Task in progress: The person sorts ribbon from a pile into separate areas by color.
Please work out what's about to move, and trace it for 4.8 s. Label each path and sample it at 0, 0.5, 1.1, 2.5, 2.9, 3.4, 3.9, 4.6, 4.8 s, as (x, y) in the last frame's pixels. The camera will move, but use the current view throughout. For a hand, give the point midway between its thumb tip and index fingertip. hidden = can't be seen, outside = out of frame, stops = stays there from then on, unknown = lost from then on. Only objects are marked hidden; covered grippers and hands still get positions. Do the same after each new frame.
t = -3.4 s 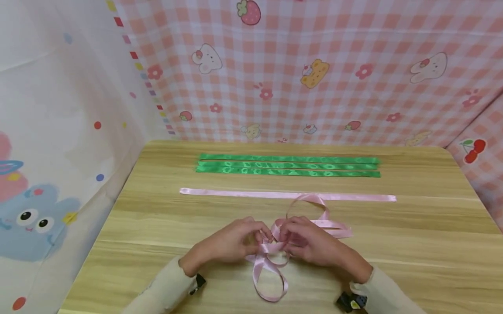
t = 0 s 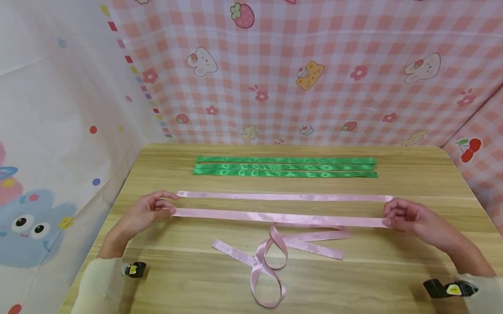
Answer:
pink satin ribbon: (281, 218) (282, 207) stops
pink satin ribbon: (279, 241) (279, 241) (279, 241) (279, 241) (279, 241) (273, 243) (278, 254) (302, 271) (279, 289)
left hand: (179, 203) (181, 195) (182, 192) (186, 188) (233, 207) (269, 252) (269, 242) (266, 213) (270, 213)
right hand: (377, 215) (381, 204) (384, 198) (368, 202) (308, 241) (282, 262) (299, 238) (313, 223) (292, 217)

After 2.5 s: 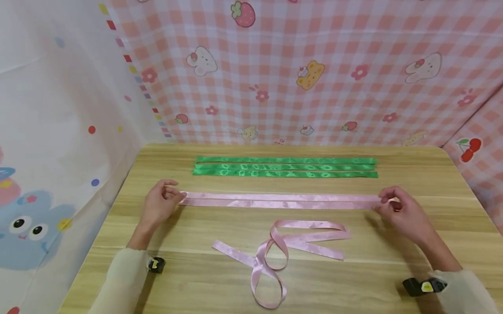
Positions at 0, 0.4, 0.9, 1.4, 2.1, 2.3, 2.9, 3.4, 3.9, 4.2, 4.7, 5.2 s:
pink satin ribbon: (280, 242) (280, 242) (279, 240) (285, 247) (303, 254) (280, 267) (297, 222) (286, 205) (281, 205) (281, 209) (285, 225) (287, 226)
left hand: (185, 188) (233, 208) (270, 253) (270, 242) (267, 214) (272, 213) (235, 203) (194, 192) (180, 192) (177, 197) (181, 213) (177, 211)
right hand: (368, 202) (309, 241) (282, 263) (300, 239) (314, 223) (293, 217) (306, 212) (346, 201) (367, 201) (383, 205) (387, 217) (393, 217)

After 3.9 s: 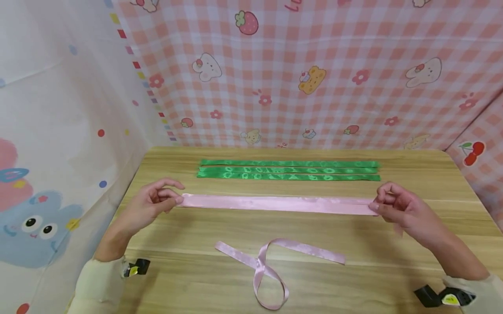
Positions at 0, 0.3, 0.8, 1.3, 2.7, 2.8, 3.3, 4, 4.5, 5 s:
pink satin ribbon: (283, 204) (283, 208) (287, 225) (289, 226) (290, 216) (290, 217) (283, 213) stops
pink satin ribbon: (263, 268) (263, 268) (263, 268) (263, 268) (263, 268) (263, 268) (263, 268) (262, 267) (260, 262) (252, 248)
left hand: (184, 193) (182, 198) (185, 214) (182, 213) (184, 202) (182, 202) (216, 214) (265, 238) (268, 224) (266, 217)
right hand: (369, 202) (385, 206) (390, 220) (396, 220) (396, 209) (395, 208) (346, 211) (274, 235) (274, 222) (290, 215)

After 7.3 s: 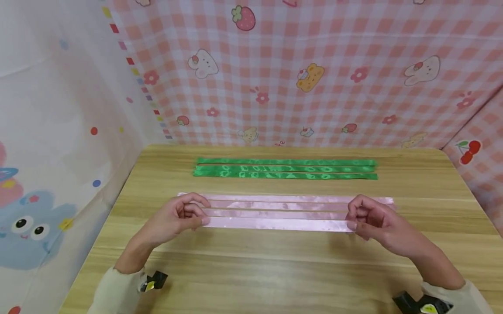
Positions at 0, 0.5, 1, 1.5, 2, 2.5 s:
left hand: (210, 211) (198, 207) (190, 207) (183, 210) (178, 212) (177, 211)
right hand: (344, 221) (373, 223) (380, 223) (388, 221) (392, 221) (392, 220)

